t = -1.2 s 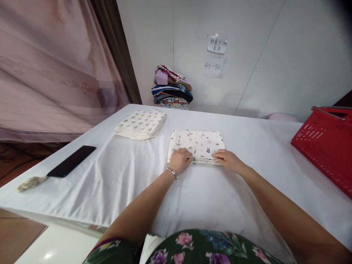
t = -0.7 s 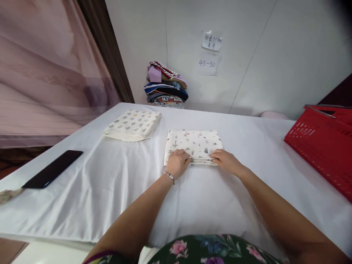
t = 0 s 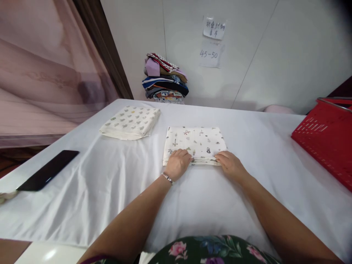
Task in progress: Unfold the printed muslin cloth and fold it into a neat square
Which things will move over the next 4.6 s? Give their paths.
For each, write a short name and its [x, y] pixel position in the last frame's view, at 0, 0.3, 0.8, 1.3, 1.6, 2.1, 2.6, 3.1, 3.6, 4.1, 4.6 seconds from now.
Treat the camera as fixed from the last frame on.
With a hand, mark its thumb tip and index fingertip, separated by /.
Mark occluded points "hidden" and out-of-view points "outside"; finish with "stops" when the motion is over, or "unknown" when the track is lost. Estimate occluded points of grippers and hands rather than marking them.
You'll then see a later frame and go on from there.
right hand: [219, 160]/[213, 159] [219, 160]/[214, 159] [219, 164]/[213, 159] [224, 162]/[214, 157] [223, 163]/[214, 158] [226, 163]/[216, 158] [228, 161]/[219, 158] [228, 163]/[218, 158] [232, 163]/[220, 157] [228, 163]/[219, 158] [228, 162]/[220, 159]

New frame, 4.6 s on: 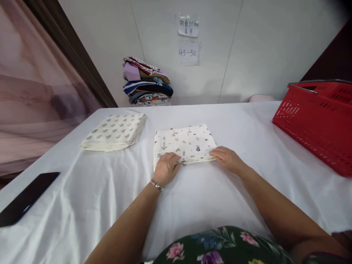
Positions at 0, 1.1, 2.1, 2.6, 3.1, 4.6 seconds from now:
left hand: [180, 163]/[181, 160] [164, 166]/[163, 164] [156, 171]/[156, 169] [169, 163]/[170, 161] [171, 163]/[173, 163] [171, 163]/[175, 163]
right hand: [216, 156]/[208, 154] [218, 158]/[209, 155] [213, 160]/[209, 157] [210, 156]/[205, 156] [198, 157]/[195, 160] [201, 159]/[195, 159]

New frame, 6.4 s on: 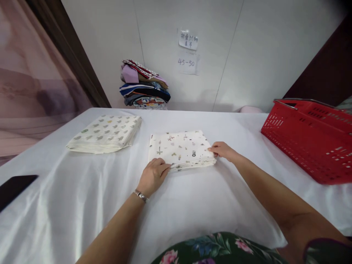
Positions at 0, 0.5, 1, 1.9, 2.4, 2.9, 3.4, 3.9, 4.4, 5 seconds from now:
left hand: [169, 167]/[171, 168] [169, 167]/[171, 168] [171, 164]/[171, 165] [214, 176]/[213, 159] [214, 176]/[213, 160] [214, 176]/[213, 161] [215, 176]/[211, 165] [171, 160]/[165, 152] [177, 153]/[170, 145] [184, 146]/[177, 140]
right hand: [209, 149]/[212, 150] [212, 153]/[210, 149] [211, 155]/[210, 148] [201, 133]/[203, 136] [201, 131]/[202, 134] [200, 130]/[199, 130] [190, 148]/[187, 141] [190, 151]/[188, 145] [192, 159]/[190, 151] [187, 151]/[187, 143]

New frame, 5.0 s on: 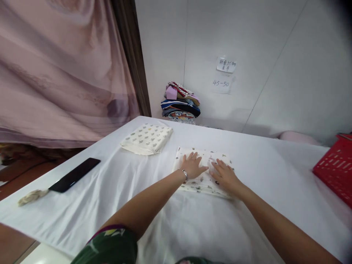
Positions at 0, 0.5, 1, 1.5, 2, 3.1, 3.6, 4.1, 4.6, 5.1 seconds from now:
white folded muslin cloth with small animal and plant prints: [205, 171] [204, 172] [203, 171] [204, 169] [205, 172] [207, 174] [207, 177] [207, 177] [207, 178] [205, 173]
left hand: [208, 166]/[201, 157] [201, 157]/[195, 150] [206, 179]/[202, 166] [201, 176]/[199, 166] [181, 171]/[174, 163] [187, 186]/[188, 184] [174, 181]/[172, 181] [174, 186]/[177, 177] [177, 186]/[181, 175] [199, 191]/[195, 174]
right hand: [211, 172]/[211, 163] [212, 161]/[214, 154] [212, 165]/[212, 157] [212, 186]/[209, 173] [229, 183]/[231, 172] [209, 201]/[203, 186] [209, 202]/[203, 188] [208, 203]/[202, 188] [208, 204]/[201, 190] [224, 207]/[219, 190]

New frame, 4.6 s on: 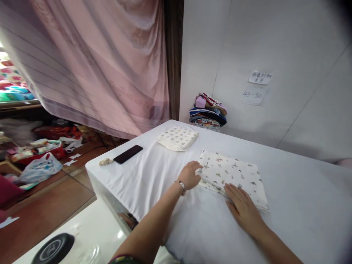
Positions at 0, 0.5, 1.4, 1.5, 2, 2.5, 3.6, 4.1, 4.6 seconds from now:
white folded muslin cloth with small animal and plant prints: [230, 177] [228, 174] [227, 173] [227, 173] [227, 174] [242, 182] [243, 179] [239, 180] [240, 181]
left hand: [201, 177]/[206, 170] [221, 188]/[218, 173] [207, 173]/[206, 166] [207, 174]/[206, 166] [207, 171]/[201, 163] [229, 204]/[225, 197] [231, 205]/[227, 202] [229, 201]/[227, 203] [232, 213]/[230, 201]
right hand: [229, 203]/[224, 188] [246, 211]/[243, 193] [248, 173]/[252, 166] [244, 174]/[249, 168] [254, 185]/[259, 177] [275, 186]/[275, 182] [210, 172]/[209, 165] [269, 190]/[267, 183] [274, 187]/[276, 181]

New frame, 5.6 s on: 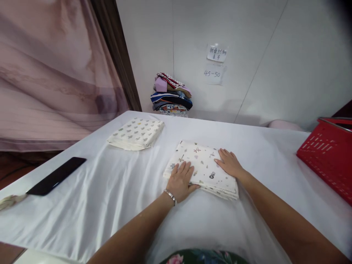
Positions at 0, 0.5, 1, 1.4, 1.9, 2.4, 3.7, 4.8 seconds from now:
left hand: [198, 186]/[194, 168] [199, 189]/[197, 170] [232, 193]/[229, 190] [234, 192]/[232, 193] [234, 190]/[234, 193] [238, 197]/[236, 194] [237, 186]/[233, 186] [235, 194]/[235, 193]
right hand: [216, 160]/[217, 151] [235, 169]/[230, 163] [240, 188]/[236, 180] [242, 194]/[237, 177] [243, 197]/[237, 177] [244, 197]/[237, 177] [244, 193]/[239, 176] [243, 198]/[243, 174]

